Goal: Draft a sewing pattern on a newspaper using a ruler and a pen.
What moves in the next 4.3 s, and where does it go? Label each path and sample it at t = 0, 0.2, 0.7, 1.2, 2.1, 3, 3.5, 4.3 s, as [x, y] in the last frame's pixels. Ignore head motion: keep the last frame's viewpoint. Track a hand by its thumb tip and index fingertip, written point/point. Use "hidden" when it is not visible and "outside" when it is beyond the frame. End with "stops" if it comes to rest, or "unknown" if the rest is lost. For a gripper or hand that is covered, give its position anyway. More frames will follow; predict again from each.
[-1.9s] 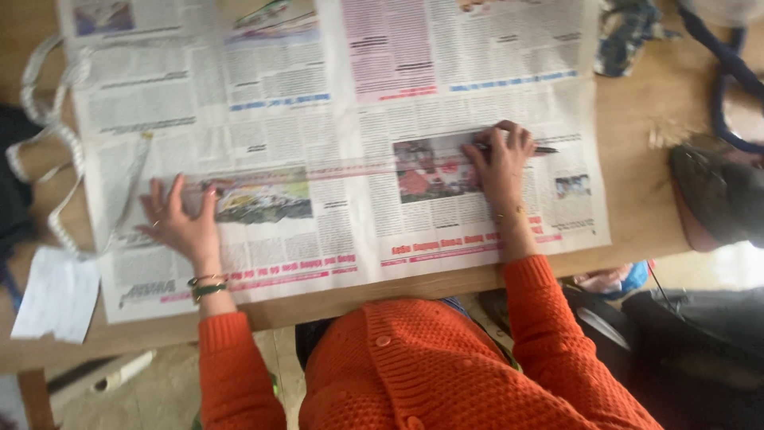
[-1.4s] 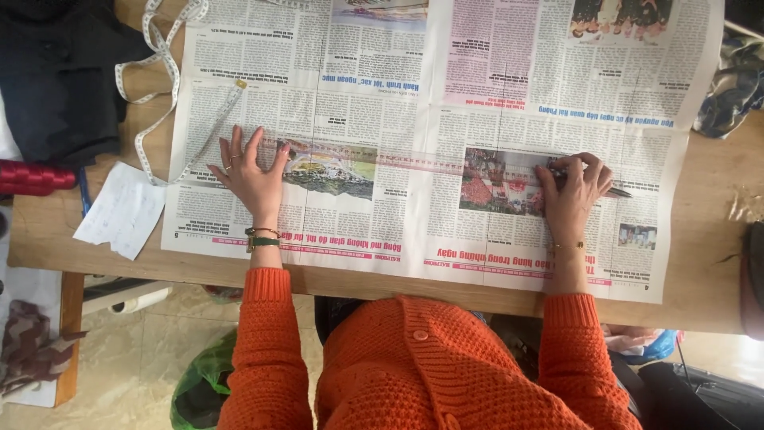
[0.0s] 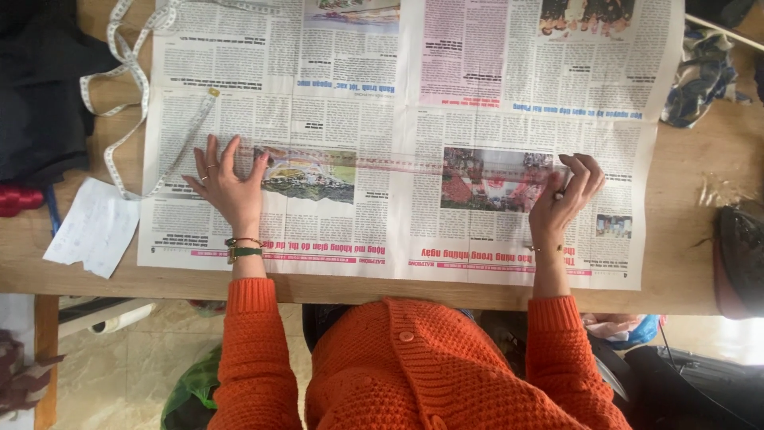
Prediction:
long clear ruler with red markings: [420, 166] [415, 166] [414, 167] [414, 166] [411, 163] [422, 157] [416, 118] [383, 177]
black pen: [565, 188] [532, 194] [484, 192] [481, 188] [442, 236] [388, 241] [367, 194] [426, 177]
small white paper note: [93, 227] [93, 227] [93, 227] [93, 227] [93, 227] [93, 227] [93, 227] [79, 218]
left hand: [268, 156]/[238, 139] [266, 156]/[238, 139] [268, 155]/[238, 139] [268, 156]/[238, 139] [266, 154]/[246, 141] [291, 183]/[277, 174] [307, 250]/[303, 249] [140, 166]/[123, 144]
right hand: [558, 176]/[562, 158] [572, 216]/[534, 172] [467, 184]/[470, 183] [472, 179]/[473, 181] [429, 235]/[427, 227] [383, 233]/[371, 225] [359, 179]/[359, 168] [406, 181]/[422, 184]

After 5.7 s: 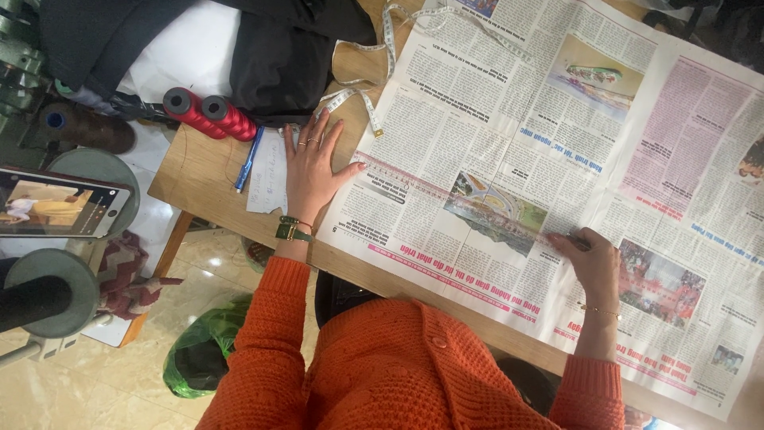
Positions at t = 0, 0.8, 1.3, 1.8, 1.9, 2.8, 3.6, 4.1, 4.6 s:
left hand: [366, 165]/[342, 122] [368, 164]/[345, 119] [368, 165]/[344, 119] [368, 164]/[346, 119] [369, 163]/[346, 119] [370, 164]/[346, 118] [370, 162]/[347, 117] [366, 161]/[342, 121] [378, 170]/[364, 134]
right hand: [548, 242]/[566, 246] [545, 241]/[564, 245] [545, 243]/[564, 247] [543, 239]/[562, 243] [543, 239]/[562, 242] [543, 239]/[561, 242] [543, 237]/[563, 240] [551, 230]/[578, 248] [552, 226]/[570, 244]

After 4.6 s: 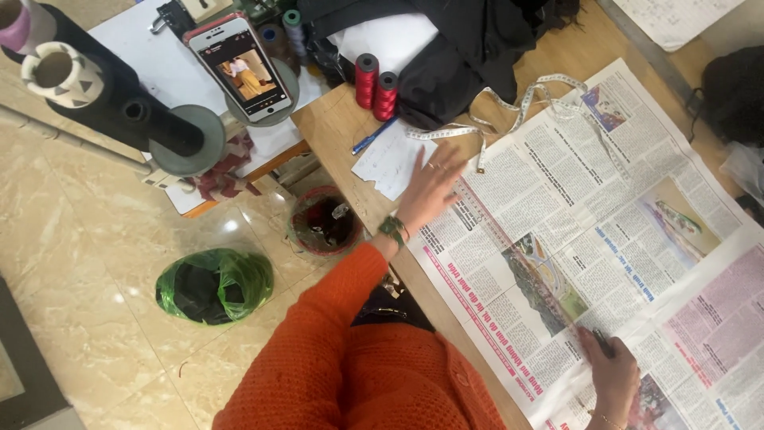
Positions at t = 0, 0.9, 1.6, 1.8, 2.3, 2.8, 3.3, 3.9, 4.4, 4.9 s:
long clear ruler with red markings: [559, 313] [475, 220] [494, 195] [500, 189] [544, 211] [589, 270] [607, 287] [498, 256] [505, 248] [509, 241]
black pen: [603, 343] [499, 338] [504, 346] [502, 343] [514, 362] [542, 414] [582, 421] [546, 388] [535, 375] [528, 365]
left hand: [462, 197]/[471, 161] [495, 273]/[506, 276] [512, 277]/[523, 276] [516, 278]/[527, 279] [529, 323]/[536, 320] [567, 385]/[568, 371] outside/[543, 418] [538, 425]/[512, 391] [526, 398]/[520, 375] [513, 377]/[506, 359]
right hand: [583, 331]/[592, 359] [483, 330]/[503, 306] [494, 337]/[516, 320] [493, 333]/[518, 318] [508, 342]/[538, 332] [533, 389]/[568, 381] [570, 406]/[571, 386] [545, 389]/[543, 388] [537, 378]/[532, 364] [527, 359]/[524, 355]

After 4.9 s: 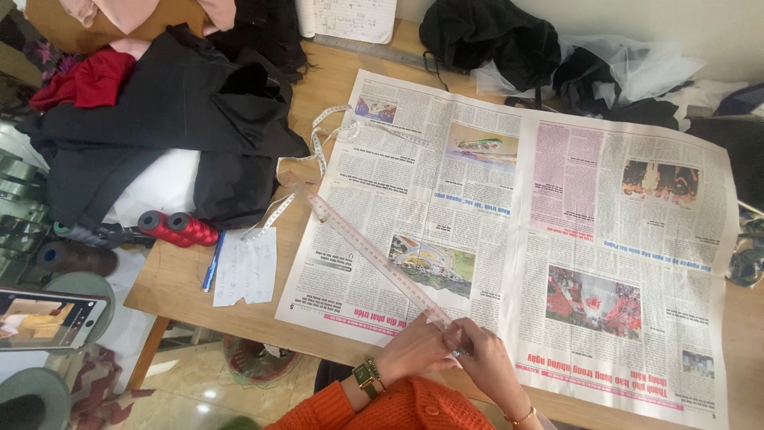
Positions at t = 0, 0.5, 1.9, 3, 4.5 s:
long clear ruler with red markings: [377, 263] [374, 246] [390, 245] [569, 317] [572, 410]
black pen: [460, 346] [455, 342] [477, 360] outside outside
left hand: [458, 365]/[446, 354] [450, 348]/[431, 352] [470, 346]/[469, 332] [518, 363]/[531, 327] [563, 320]/[571, 285]
right hand: [457, 342]/[451, 342] [440, 336]/[442, 333] [456, 347]/[461, 334] [564, 424]/[587, 408] outside

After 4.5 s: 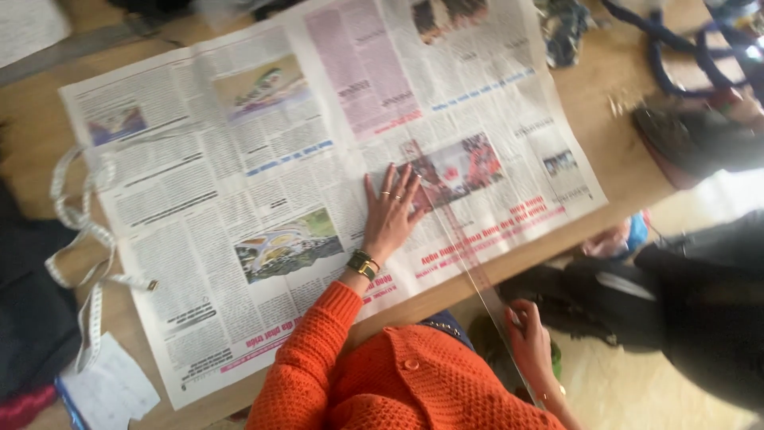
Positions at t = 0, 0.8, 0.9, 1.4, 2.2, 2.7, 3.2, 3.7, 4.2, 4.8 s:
long clear ruler with red markings: [477, 275] [484, 297] [482, 298] [481, 294] [482, 296] [473, 284] [471, 280] [469, 278] [470, 280] [465, 274]
black pen: [517, 318] [507, 317] [506, 318] [492, 303] [492, 298] [488, 179] [483, 156] stops
left hand: [430, 207]/[420, 171] [435, 213]/[429, 186] [434, 214]/[430, 187] [434, 214]/[428, 189] [435, 213]/[430, 190] [440, 220]/[427, 187] [444, 219]/[427, 186] [445, 220]/[429, 184] [447, 220]/[427, 187] [440, 225]/[427, 187]
right hand: [509, 316]/[513, 312] [495, 310]/[498, 308] [493, 312]/[497, 309] [480, 297]/[487, 293] [482, 304]/[492, 290] [482, 165]/[461, 170] [467, 143]/[464, 151] stops

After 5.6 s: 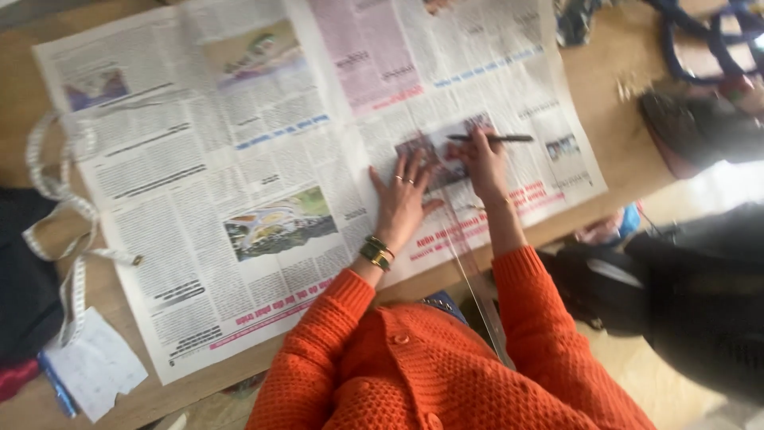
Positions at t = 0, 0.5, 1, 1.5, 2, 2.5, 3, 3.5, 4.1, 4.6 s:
long clear ruler with red markings: [466, 263] [466, 260] [467, 261] [465, 254] [469, 259] [468, 259] [469, 259] [466, 244] [482, 249] [524, 215]
black pen: [491, 139] [488, 138] [489, 139] [490, 138] [474, 129] [439, 104] [470, 102] [494, 266] [517, 265] [559, 249]
left hand: [442, 203]/[431, 167] [443, 194]/[428, 160] [443, 195]/[428, 161] [443, 196]/[430, 161] [439, 195]/[429, 160] [442, 197]/[430, 161] [445, 197]/[433, 161] [447, 196]/[431, 150] [441, 191]/[420, 153] [435, 190]/[415, 156]
right hand: [476, 127]/[475, 133] [474, 126]/[471, 134] [474, 127]/[472, 134] [475, 125]/[473, 133] [449, 124]/[453, 129] [415, 112]/[420, 112] [442, 110]/[447, 112] [487, 266]/[495, 260] [502, 264]/[513, 261] [547, 245]/[552, 241]

